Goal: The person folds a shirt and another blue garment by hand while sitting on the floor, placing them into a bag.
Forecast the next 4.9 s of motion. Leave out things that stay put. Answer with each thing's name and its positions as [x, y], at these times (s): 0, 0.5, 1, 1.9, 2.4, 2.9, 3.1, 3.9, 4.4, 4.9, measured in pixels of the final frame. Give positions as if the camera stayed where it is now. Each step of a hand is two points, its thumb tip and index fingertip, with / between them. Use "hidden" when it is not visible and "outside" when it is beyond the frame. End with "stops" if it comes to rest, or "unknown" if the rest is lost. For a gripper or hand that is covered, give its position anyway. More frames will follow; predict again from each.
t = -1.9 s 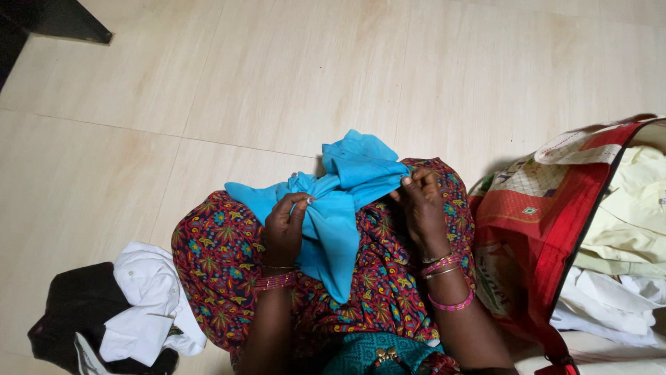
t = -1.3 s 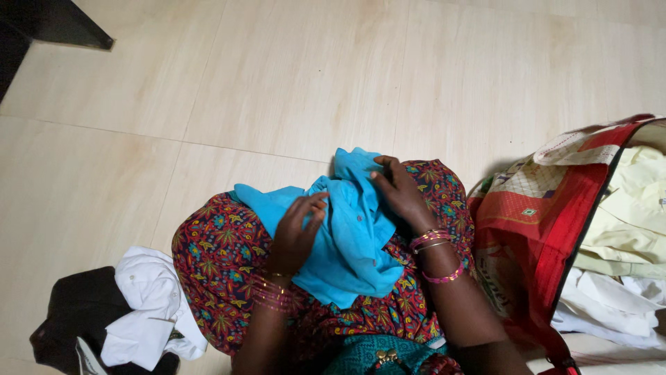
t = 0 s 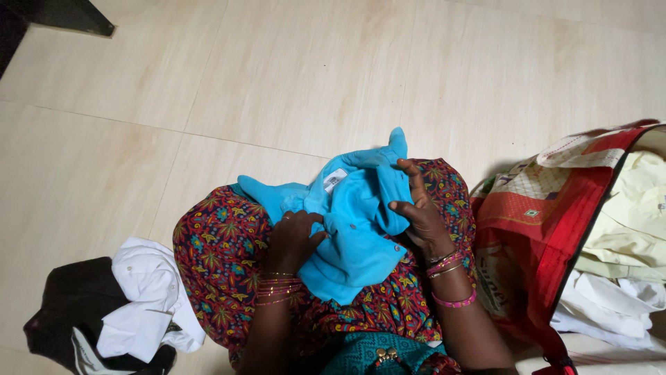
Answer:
left hand: [327, 234]/[320, 215] [354, 221]/[342, 212] [321, 216]/[316, 208] [370, 228]/[361, 224] [359, 226]/[356, 214] [358, 224]/[357, 218] [364, 233]/[358, 222] [354, 219]/[350, 217] [353, 217]/[350, 217] [353, 216]/[349, 211]
right hand: [391, 205]/[395, 163] [369, 207]/[364, 195] [389, 224]/[392, 219] [379, 217]/[385, 196] [368, 225]/[369, 217] [365, 223]/[372, 209] [367, 220]/[374, 207] [362, 214]/[359, 210] [367, 208]/[360, 206] [355, 215]/[360, 205]

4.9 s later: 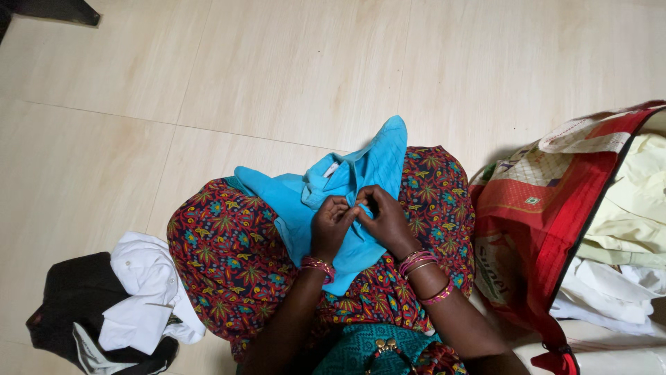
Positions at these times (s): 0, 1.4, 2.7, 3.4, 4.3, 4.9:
right hand: [355, 209]/[360, 199] [356, 202]/[354, 208] [364, 200]/[366, 188] [359, 207]/[369, 187] [358, 211]/[364, 194] [353, 219]/[359, 197]

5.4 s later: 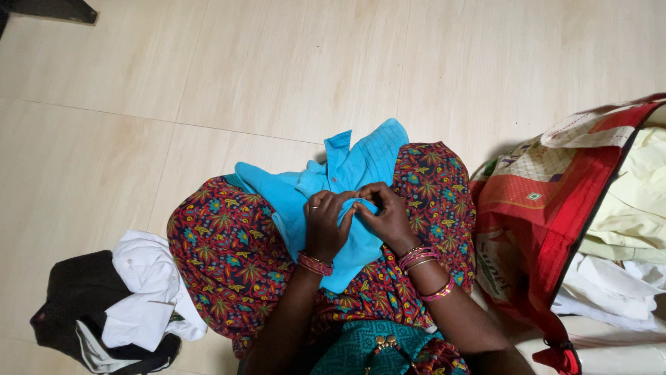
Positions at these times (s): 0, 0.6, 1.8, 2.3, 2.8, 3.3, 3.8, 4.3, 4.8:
left hand: [353, 210]/[353, 193] [348, 207]/[351, 197] [363, 223]/[353, 222] [360, 214]/[356, 209] [354, 203]/[351, 202] [350, 204]/[348, 204] [345, 203]/[347, 203] [349, 202]/[347, 201] [348, 204]/[357, 188]
right hand: [356, 205]/[363, 194] [356, 207]/[368, 206] [369, 196]/[365, 174] [364, 194]/[363, 186] [362, 198]/[358, 194] [359, 200]/[356, 196] [352, 209]/[354, 198] [354, 205]/[359, 191] [350, 207]/[353, 197]

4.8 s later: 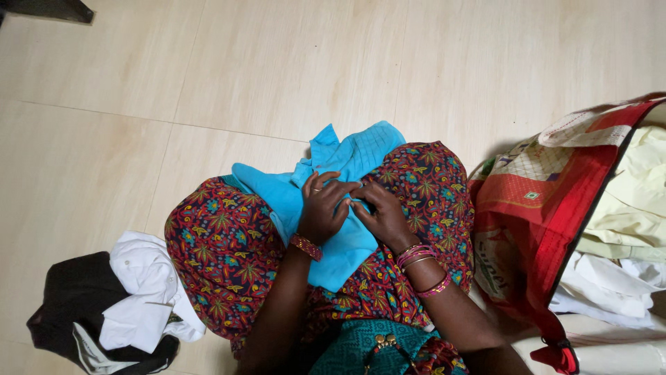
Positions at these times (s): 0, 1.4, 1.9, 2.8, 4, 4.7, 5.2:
turquoise blue button-up shirt: [328, 198] [336, 204] [345, 195] [342, 163] [360, 192] [367, 191] [476, 162]
left hand: [347, 201]/[357, 185] [320, 176]/[303, 165] [310, 241]/[330, 234] [252, 163]/[244, 152] [322, 137]/[325, 127] [307, 185]/[283, 154] [300, 187]/[298, 183]
right hand: [350, 204]/[353, 194] [354, 231]/[357, 234] [403, 151]/[413, 108] [489, 55]/[498, 23] [409, 165]/[417, 106] [413, 178]/[424, 150] [640, 145]/[627, 136]

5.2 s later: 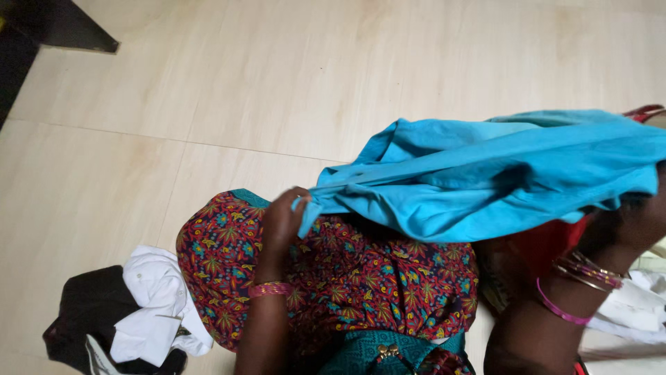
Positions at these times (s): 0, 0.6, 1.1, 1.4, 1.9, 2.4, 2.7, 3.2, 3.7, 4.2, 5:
turquoise blue button-up shirt: [479, 175] [429, 158] [505, 162] [510, 158] [533, 128] [512, 127] [449, 132] [353, 55] [326, 27] [334, 119] [334, 115]
left hand: [308, 198]/[306, 194] [392, 262]/[389, 225] [373, 267]/[376, 210] [370, 224]/[370, 214] [220, 171]/[216, 160] [307, 180]/[314, 166] [167, 133]/[176, 139] outside [171, 63]/[173, 51] [253, 190]/[253, 178] [281, 170]/[275, 164]
right hand: [644, 160]/[631, 150] [493, 126]/[494, 126] [574, 110]/[573, 111] [638, 74]/[635, 78] [619, 85]/[617, 89] [593, 98]/[599, 97] [574, 81]/[576, 80] outside [525, 13]/[529, 13] [440, 177]/[444, 179] [422, 119]/[421, 117]

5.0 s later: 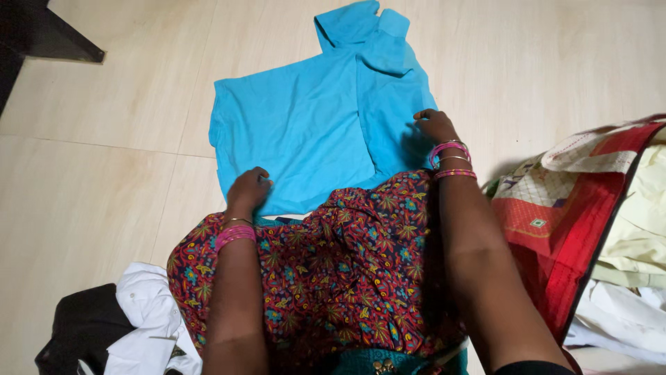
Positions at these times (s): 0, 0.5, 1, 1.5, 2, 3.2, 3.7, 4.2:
turquoise blue button-up shirt: [325, 123] [321, 120] [311, 128] [339, 148] [350, 146] [331, 166] [336, 164] [334, 139]
left hand: [270, 185]/[264, 178] [322, 184]/[319, 179] [343, 181]/[347, 170] [285, 159]/[277, 158] [267, 160]/[247, 169] [325, 136]/[300, 108] [262, 104]/[260, 102] [280, 149]/[279, 140]
right hand: [418, 123]/[416, 120] [404, 118]/[401, 114] [349, 207]/[346, 204] [569, 296]/[551, 282] [428, 92]/[427, 91] [355, 166]/[352, 169] [368, 136]/[373, 128] [423, 76]/[437, 64]

